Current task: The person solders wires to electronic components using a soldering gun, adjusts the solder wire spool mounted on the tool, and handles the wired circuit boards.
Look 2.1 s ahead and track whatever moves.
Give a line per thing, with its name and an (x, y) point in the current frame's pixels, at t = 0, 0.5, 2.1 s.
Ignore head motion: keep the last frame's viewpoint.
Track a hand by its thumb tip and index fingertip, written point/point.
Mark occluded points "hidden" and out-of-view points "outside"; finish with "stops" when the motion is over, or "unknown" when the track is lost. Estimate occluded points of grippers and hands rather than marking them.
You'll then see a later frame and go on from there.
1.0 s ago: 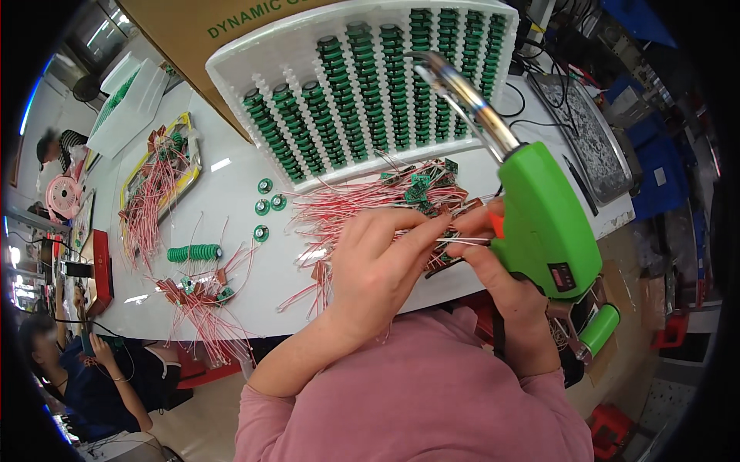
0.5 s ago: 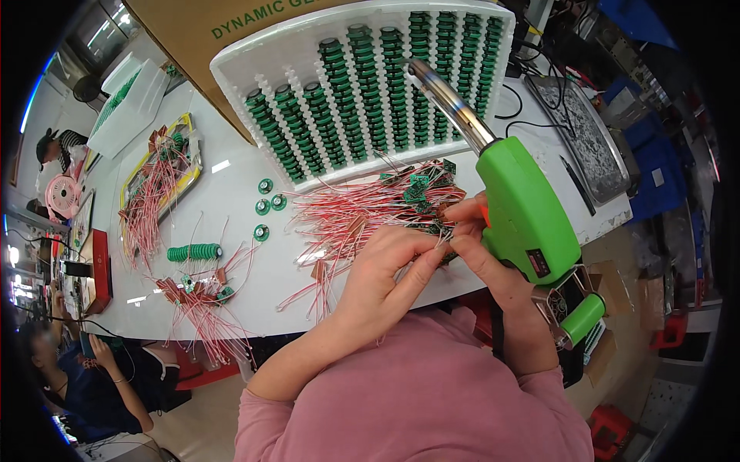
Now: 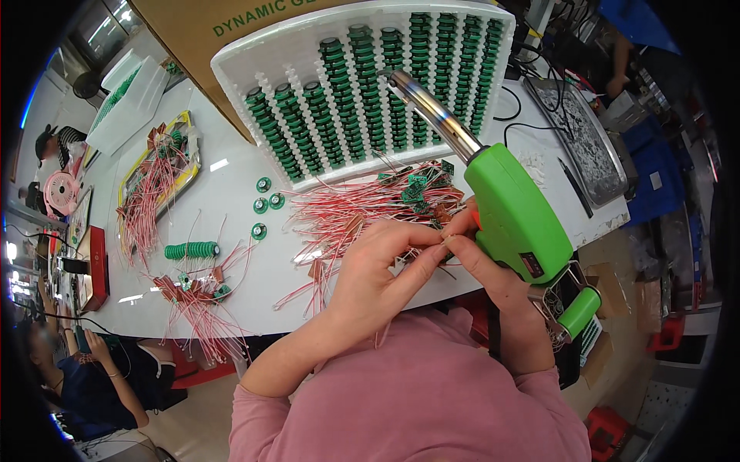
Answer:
green soldering gun with solder spool: (512, 211) (523, 208) (550, 90)
small circuit board with red and white wires: (444, 240) (439, 250) (362, 64)
left hand: (436, 256)/(435, 240) (436, 259)/(436, 253) (357, 74)/(355, 67)
right hand: (453, 241)/(454, 218) (451, 249)/(460, 204) (531, 124)/(499, 90)

